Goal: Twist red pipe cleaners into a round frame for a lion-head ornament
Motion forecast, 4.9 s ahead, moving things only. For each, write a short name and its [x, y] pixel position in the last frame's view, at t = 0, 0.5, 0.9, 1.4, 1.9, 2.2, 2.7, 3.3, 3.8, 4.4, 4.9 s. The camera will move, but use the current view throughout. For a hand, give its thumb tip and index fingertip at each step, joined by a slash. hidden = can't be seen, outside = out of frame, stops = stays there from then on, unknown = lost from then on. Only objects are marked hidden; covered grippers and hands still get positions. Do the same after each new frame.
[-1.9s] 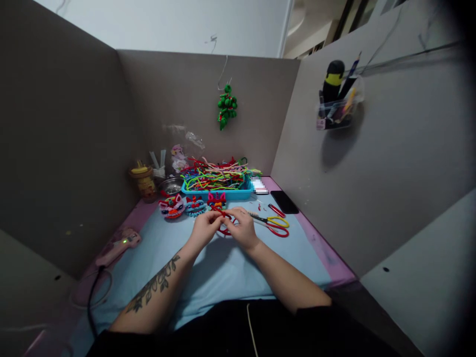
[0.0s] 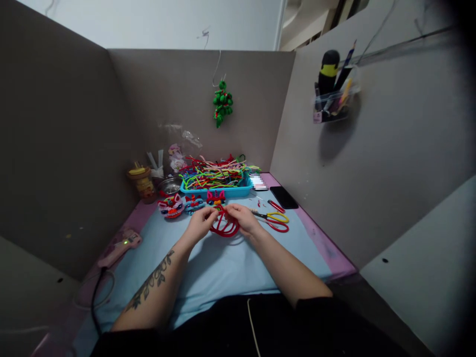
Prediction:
red pipe cleaner frame: [225, 222] [214, 206] [216, 208] [221, 209] [221, 209] [217, 218] [219, 215] [217, 218] [218, 221] [223, 215] [225, 217]
left hand: [218, 211]/[218, 216] [203, 200]/[202, 206] [206, 202]/[204, 205] [210, 204]/[206, 208] [211, 207]/[210, 211] [211, 208]/[213, 212] [212, 212]/[213, 212] [210, 209]/[210, 200] [209, 210]/[210, 203] [216, 211]/[221, 205] [220, 214]/[225, 210]
right hand: [227, 206]/[226, 209] [237, 201]/[228, 200] [219, 223]/[219, 210] [227, 210]/[226, 208] [227, 210]/[226, 210] [222, 221]/[221, 221] [226, 220]/[225, 219] [223, 224]/[222, 223] [221, 222]/[222, 224] [231, 212]/[226, 207] [230, 212]/[226, 210]

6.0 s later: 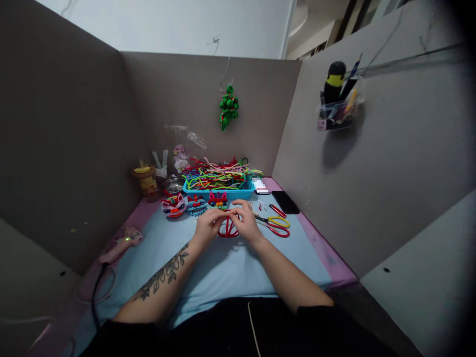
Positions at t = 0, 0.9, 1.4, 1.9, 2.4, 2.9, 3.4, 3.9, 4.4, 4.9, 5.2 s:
red pipe cleaner frame: [228, 225] [227, 229] [226, 228] [227, 229] [229, 227] [226, 228] [227, 229] [230, 233] [233, 225] [225, 212] [223, 212]
left hand: [225, 217]/[229, 216] [225, 216]/[226, 214] [225, 215]/[225, 211] [226, 217]/[225, 214] [223, 218]/[226, 217] [223, 215]/[220, 213] [225, 220]/[229, 216] [230, 225]/[232, 228] [218, 207]/[223, 205] [214, 208]/[214, 206] [212, 209]/[213, 205]
right hand: [231, 214]/[228, 216] [232, 214]/[230, 216] [227, 216]/[226, 212] [231, 214]/[227, 215] [227, 215]/[227, 215] [229, 215]/[225, 214] [231, 216]/[227, 217] [228, 215]/[230, 218] [238, 208]/[240, 209] [243, 203]/[241, 200] [232, 209]/[231, 210]

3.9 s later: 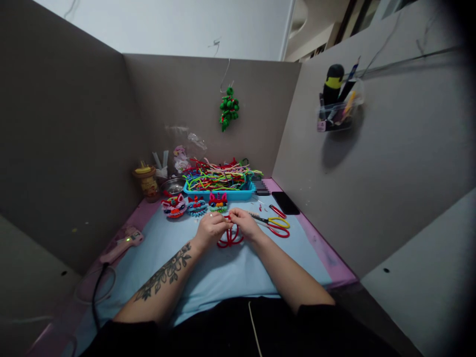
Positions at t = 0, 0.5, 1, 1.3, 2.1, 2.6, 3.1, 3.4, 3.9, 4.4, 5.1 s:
red pipe cleaner frame: [230, 233] [233, 225] [225, 213] [223, 212] [227, 220] [222, 221] [228, 212] [232, 211] stops
left hand: [230, 225]/[232, 229] [219, 207]/[223, 205] [214, 208]/[214, 207] [212, 209]/[213, 206] [216, 209]/[222, 213] [213, 206]/[216, 212] [214, 208]/[216, 208] [220, 211]/[223, 209] [221, 213]/[224, 215] [220, 215]/[222, 204] [222, 213]/[222, 205]
right hand: [228, 215]/[230, 218] [238, 208]/[240, 209] [243, 204]/[241, 201] [232, 210]/[232, 211] [234, 216]/[238, 222] [229, 217]/[234, 226] [238, 206]/[235, 205] [241, 203]/[240, 204] [240, 203]/[240, 204] [243, 203]/[240, 203] [243, 202]/[243, 205]

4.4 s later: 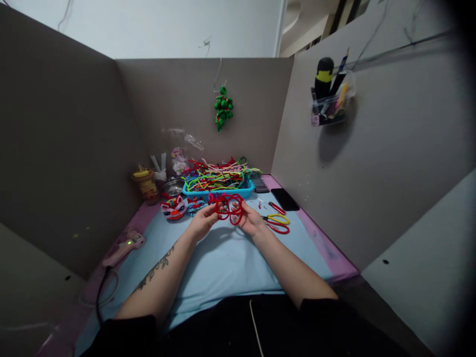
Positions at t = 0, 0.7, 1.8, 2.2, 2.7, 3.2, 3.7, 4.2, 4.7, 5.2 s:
red pipe cleaner frame: [230, 209] [231, 208] [219, 212] [219, 230] [224, 231] [223, 231] [230, 232] [223, 227] [223, 228] [221, 234]
left hand: [219, 215]/[220, 204] [220, 212]/[220, 205] [207, 209]/[206, 204] [214, 219]/[216, 213] [217, 221]/[219, 216] [217, 217]/[220, 214] [218, 221]/[220, 222] [215, 216]/[218, 211] [216, 216]/[220, 211] [219, 217]/[223, 215]
right hand: [241, 202]/[239, 201] [241, 200]/[242, 204] [243, 204]/[241, 201] [237, 210]/[232, 206] [234, 215]/[230, 211] [228, 218]/[229, 218] [231, 224]/[236, 226] [233, 215]/[229, 212] stops

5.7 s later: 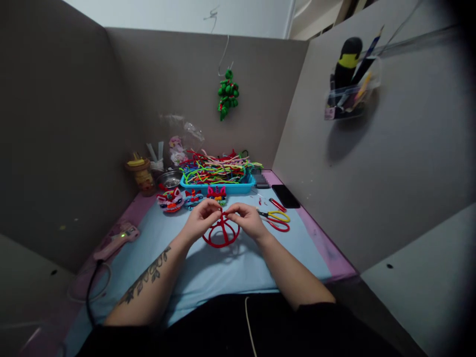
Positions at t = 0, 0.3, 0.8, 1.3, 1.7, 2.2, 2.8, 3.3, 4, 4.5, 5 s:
red pipe cleaner frame: [222, 229] [223, 227] [224, 228] [223, 233] [229, 232] [223, 231] [223, 233] [225, 231] [218, 219] [222, 207] [229, 208]
left hand: [222, 213]/[220, 210] [223, 215]/[220, 213] [228, 218]/[222, 212] [230, 222]/[221, 215] [228, 223]/[226, 214] [221, 212]/[219, 213] [224, 214]/[221, 215] [223, 214]/[218, 219] [211, 205]/[212, 207] [205, 201]/[212, 202] [219, 207]/[222, 206]
right hand: [227, 215]/[226, 214] [226, 216]/[223, 212] [229, 216]/[222, 215] [226, 218]/[226, 223] [229, 211]/[230, 216] [225, 212]/[225, 217] [225, 213]/[225, 219] [225, 210]/[224, 212] [229, 211]/[227, 203] [233, 204]/[236, 198] [234, 206]/[237, 201]

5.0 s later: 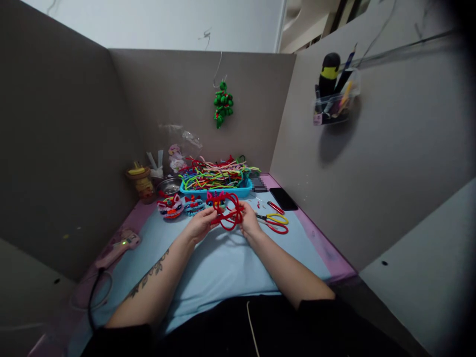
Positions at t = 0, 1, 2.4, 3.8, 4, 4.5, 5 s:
red pipe cleaner frame: [228, 212] [219, 214] [220, 228] [221, 236] [221, 238] [219, 235] [229, 220]
left hand: [219, 212]/[221, 210] [212, 207]/[215, 204] [219, 216]/[222, 216] [222, 226]/[221, 227] [223, 227]/[223, 225] [219, 218]/[219, 215] [215, 210]/[218, 204]
right hand: [233, 210]/[236, 205] [234, 215]/[236, 206] [226, 215]/[222, 215] [228, 219]/[223, 216] [228, 220]/[223, 221] [225, 223]/[224, 221] [231, 211]/[232, 208]

